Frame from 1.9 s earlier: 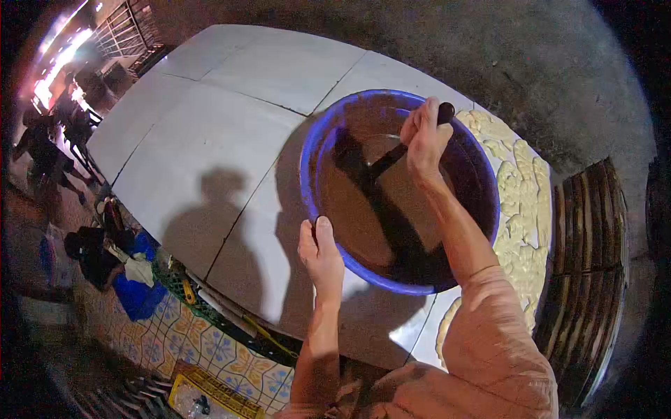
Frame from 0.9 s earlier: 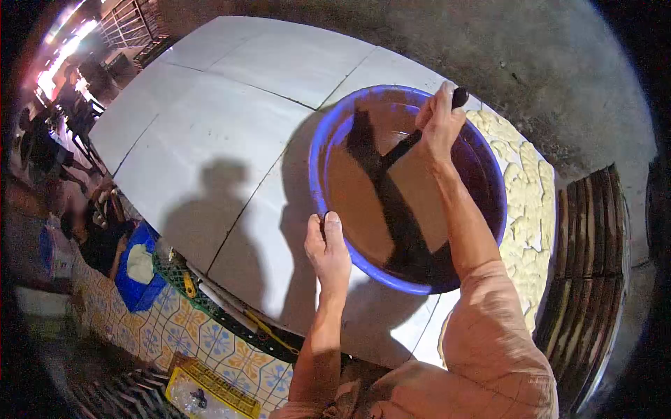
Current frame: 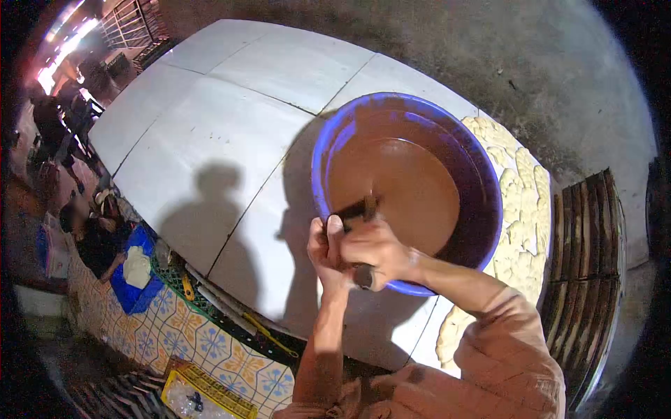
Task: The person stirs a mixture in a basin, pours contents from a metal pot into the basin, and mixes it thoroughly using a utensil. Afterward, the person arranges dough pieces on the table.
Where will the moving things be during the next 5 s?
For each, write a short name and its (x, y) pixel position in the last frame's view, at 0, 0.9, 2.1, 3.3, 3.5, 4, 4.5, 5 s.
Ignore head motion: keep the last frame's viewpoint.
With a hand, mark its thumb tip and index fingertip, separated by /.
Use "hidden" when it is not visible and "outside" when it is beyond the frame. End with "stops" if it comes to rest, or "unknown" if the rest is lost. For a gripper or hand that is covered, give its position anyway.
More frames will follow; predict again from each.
dark long-handled stirring utensil: (368, 233) (413, 182) (448, 182) (438, 192) (417, 154) (484, 170) (445, 195) (426, 225)
left hand: (329, 219)/(336, 234) (331, 218)/(337, 226) (323, 210)/(327, 223) (306, 188)/(311, 198) stops
right hand: (343, 272)/(366, 262) (440, 138)/(426, 148) (497, 137)/(476, 160) (467, 148)/(459, 147) (453, 112)/(437, 130) (516, 129)/(503, 147) (463, 157)/(458, 166) (455, 193)/(444, 212)

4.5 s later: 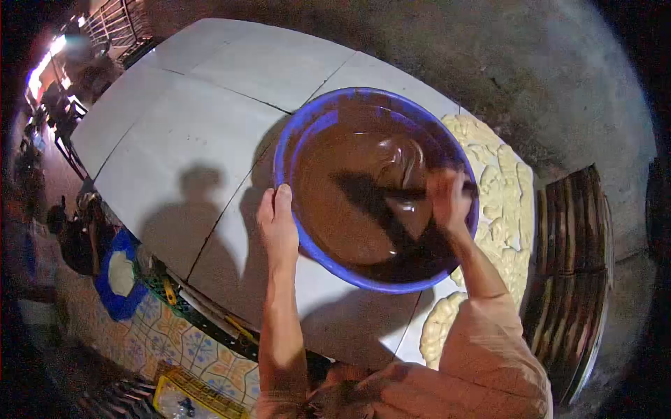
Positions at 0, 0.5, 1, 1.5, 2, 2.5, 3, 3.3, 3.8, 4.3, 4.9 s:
dark long-handled stirring utensil: (423, 193) (401, 224) (414, 192) (423, 168) (370, 165) (369, 148) (361, 167) (438, 175) (443, 214) (483, 238) (454, 239)
left hand: (279, 187)/(286, 195) (281, 188)/(288, 197) (283, 188)/(290, 197) (275, 188)/(282, 194) (281, 187)/(290, 197) (281, 187)/(288, 197) (284, 188)/(292, 197) (280, 187)/(288, 198) (288, 183)/(297, 190) (281, 184)/(288, 192) (279, 174)/(287, 178)
right hand: (441, 154)/(437, 163) (432, 192)/(421, 212) (441, 136)/(427, 150) (440, 125)/(420, 133) (348, 149)/(354, 176) (384, 94)/(372, 125) (373, 122)/(357, 142) (477, 119)/(453, 140) (474, 190)/(462, 202) (530, 209)/(512, 231) (469, 254)/(451, 245)

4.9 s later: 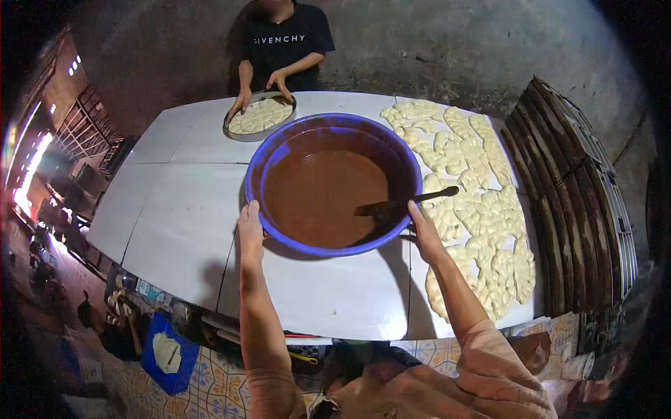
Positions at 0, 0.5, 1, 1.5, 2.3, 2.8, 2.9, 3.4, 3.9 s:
left hand: (253, 203)/(262, 206) (272, 286)/(300, 274) (373, 342)/(376, 323) (494, 373)/(482, 347) (455, 330)/(444, 329) (444, 286)/(439, 277) (445, 278)/(440, 266) (449, 279)/(444, 257) (449, 267)/(434, 246)
right hand: (413, 203)/(404, 205) (422, 280)/(409, 290) (387, 330)/(372, 311) (513, 350)/(493, 340) (498, 340)/(494, 342) (485, 293)/(484, 291) (489, 287)/(488, 284) (492, 274)/(497, 263) (504, 300)/(507, 290)

